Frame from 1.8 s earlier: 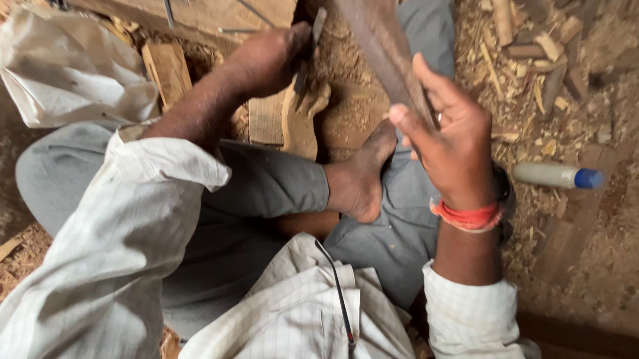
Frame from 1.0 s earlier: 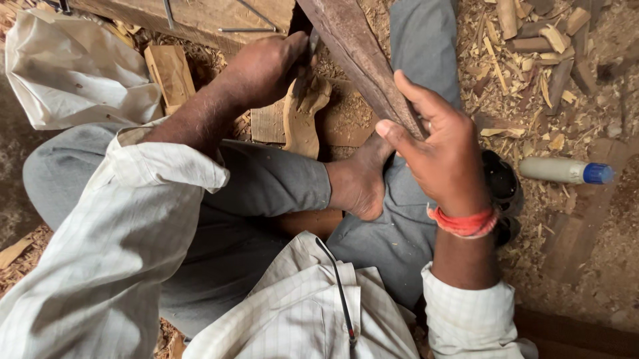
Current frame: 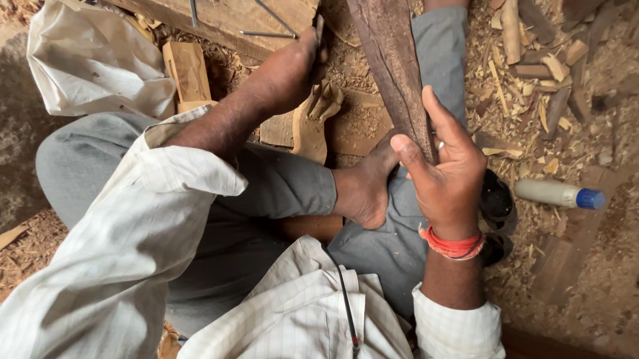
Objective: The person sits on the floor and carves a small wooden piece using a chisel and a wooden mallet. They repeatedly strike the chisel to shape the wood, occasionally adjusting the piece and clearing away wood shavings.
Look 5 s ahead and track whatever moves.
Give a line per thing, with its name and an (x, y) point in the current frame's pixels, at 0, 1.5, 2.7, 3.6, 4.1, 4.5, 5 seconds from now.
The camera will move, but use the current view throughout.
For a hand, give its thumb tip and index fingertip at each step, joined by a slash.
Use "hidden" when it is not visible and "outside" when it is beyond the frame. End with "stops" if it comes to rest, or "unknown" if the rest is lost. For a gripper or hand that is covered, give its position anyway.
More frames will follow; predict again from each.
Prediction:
dark wooden mallet: (394, 65) (361, 66) (347, 56) (386, 113) (383, 128) (388, 126) (394, 117)
wide flat steel chisel: (318, 38) (318, 45) (306, 53) (313, 70) (280, 65) (314, 84) (341, 59)
left hand: (318, 68)/(315, 50) (319, 68)/(313, 65) (311, 62)/(310, 57) (323, 75)/(320, 67) (291, 65)/(287, 58) (316, 89)/(314, 76) (337, 75)/(331, 67)
right hand: (399, 140)/(430, 90) (378, 122)/(401, 74) (371, 120)/(390, 70) (384, 153)/(388, 134) (378, 171)/(392, 150) (379, 165)/(404, 143) (390, 161)/(396, 129)

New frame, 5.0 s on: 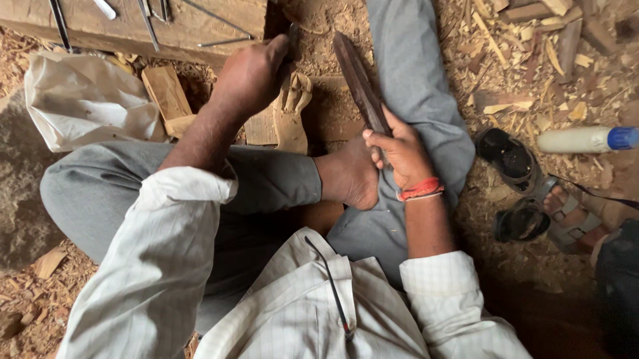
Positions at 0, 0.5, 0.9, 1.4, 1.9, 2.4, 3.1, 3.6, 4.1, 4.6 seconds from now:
dark wooden mallet: (361, 90) (333, 43) (315, 39) (330, 48) (329, 47) (349, 52) (369, 52) (364, 40) (390, 26) (399, 112)
wide flat steel chisel: (291, 45) (286, 45) (290, 43) (291, 48) (291, 45) (293, 44) (306, 47) (316, 68) (304, 59) (156, 21)
left hand: (291, 62)/(283, 55) (287, 54)/(281, 42) (289, 52)/(287, 38) (291, 57)/(289, 43) (291, 55)/(290, 45) (294, 56)/(292, 40) (296, 60)/(298, 47) (305, 78)/(306, 66) (297, 78)/(293, 69) (152, 14)/(151, 2)
right hand: (365, 134)/(369, 102) (377, 115)/(394, 66) (379, 116)/(392, 67) (378, 110)/(394, 63) (379, 114)/(394, 64) (385, 116)/(407, 70) (380, 114)/(406, 72) (365, 128)/(384, 91) (371, 130)/(389, 94) (366, 142)/(367, 143)

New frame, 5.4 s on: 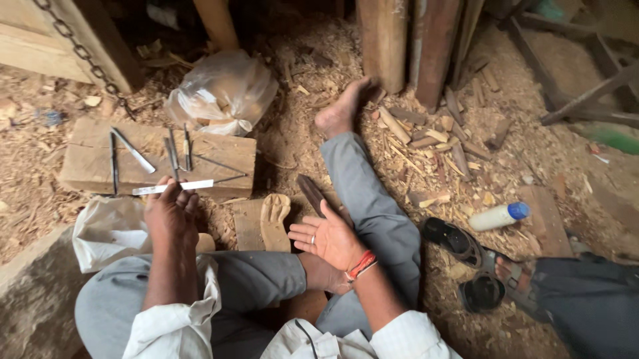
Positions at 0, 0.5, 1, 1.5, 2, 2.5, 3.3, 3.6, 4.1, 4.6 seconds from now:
dark wooden mallet: (313, 195) (313, 195) (326, 198) (307, 186) (319, 180) (323, 173) (261, 108) (262, 110) (269, 106) (280, 90)
wide flat steel chisel: (174, 186) (155, 191) (215, 156) (217, 132) (233, 133) stops
narrow dark steel chisel: (114, 163) (114, 163) (114, 163) (114, 163) (116, 139) (165, 163) (280, 156) (279, 159) (277, 161) (273, 165)
left hand: (173, 181)/(167, 174) (166, 184)/(158, 174) (221, 161)/(213, 156) (230, 145)/(211, 132) (126, 148)/(120, 160) (168, 148)/(168, 147) (276, 174)/(272, 164) (272, 173)/(270, 164) (271, 174)/(270, 165) (271, 177)/(267, 172)
right hand: (326, 201)/(303, 219) (345, 211)/(343, 205) (338, 216)/(339, 210) (334, 211)/(336, 210) (331, 212)/(334, 206) (331, 219)/(333, 196) (332, 182)/(341, 158) (319, 175)/(321, 137) (319, 174)/(326, 139) (316, 178)/(320, 139)

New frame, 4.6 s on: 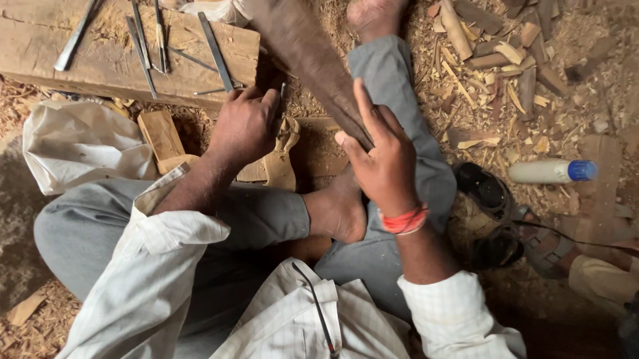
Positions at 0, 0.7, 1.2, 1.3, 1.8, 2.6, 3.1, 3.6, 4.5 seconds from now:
dark wooden mallet: (312, 68) (310, 65) (316, 85) (313, 93) (358, 143) (343, 146) (342, 148) (346, 149) hidden
narrow dark steel chisel: (281, 102) (280, 99) (281, 107) (283, 107) (280, 105) (239, 123) (225, 122) (184, 113) (184, 90)
left hand: (278, 117)/(272, 108) (272, 133)/(274, 117) (285, 130)/(272, 112) (286, 132)/(272, 115) (281, 131)/(271, 111) (244, 125)/(243, 119) (228, 120)/(226, 114) (188, 111)/(180, 103) (191, 91)/(185, 83)
right hand: (342, 138)/(357, 81) (342, 143)/(356, 90) (346, 147)/(356, 94) (348, 147)/(359, 97) (356, 169)/(355, 159) (343, 150)/(348, 158) (346, 147)/(349, 153) (352, 143)/(354, 138) (279, 96)/(281, 98)

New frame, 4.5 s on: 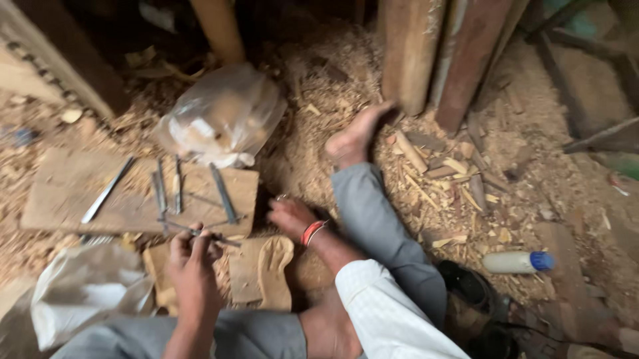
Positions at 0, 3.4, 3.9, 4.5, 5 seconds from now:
narrow dark steel chisel: (200, 233) hidden hidden (152, 179) (114, 210)
small white chalk piece: hidden (439, 27) (435, 52) (296, 167) (185, 183)
right hand: (274, 218)/(276, 219) (441, 36)/(442, 34) (437, 59)/(436, 58) (304, 172)/(303, 168) (212, 171)/(211, 166)

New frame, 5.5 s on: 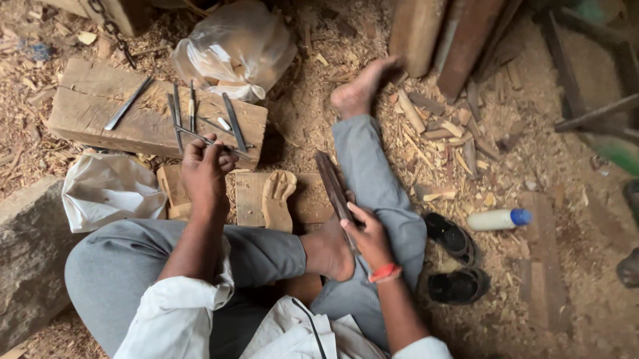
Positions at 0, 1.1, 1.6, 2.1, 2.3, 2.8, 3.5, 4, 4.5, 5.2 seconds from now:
dark wooden mallet: (336, 197) (328, 197) (328, 195) (327, 188) (319, 162) (278, 188) (261, 194) (349, 170) (335, 165) (295, 175)
narrow dark steel chisel: (213, 143) (254, 183) (267, 173) (276, 177) (279, 184) hidden hidden (267, 181) (281, 182) (283, 186)
left hand: (218, 142)/(214, 136) (267, 184)/(265, 185) (274, 181)/(266, 177) (274, 184)/(277, 179) (276, 189)/(279, 185) (266, 200)/(270, 199) (270, 195)/(274, 193) (277, 185)/(280, 178) (282, 192)/(285, 188) (282, 193)/(282, 187)
right hand: (343, 220)/(348, 204) (333, 207)/(340, 194) (335, 217)/(339, 195) (340, 222)/(338, 191) (337, 229)/(356, 186) (321, 248)/(319, 215) (315, 244)/(313, 219) (343, 229)/(372, 195) (339, 230)/(364, 194) (324, 240)/(336, 206)

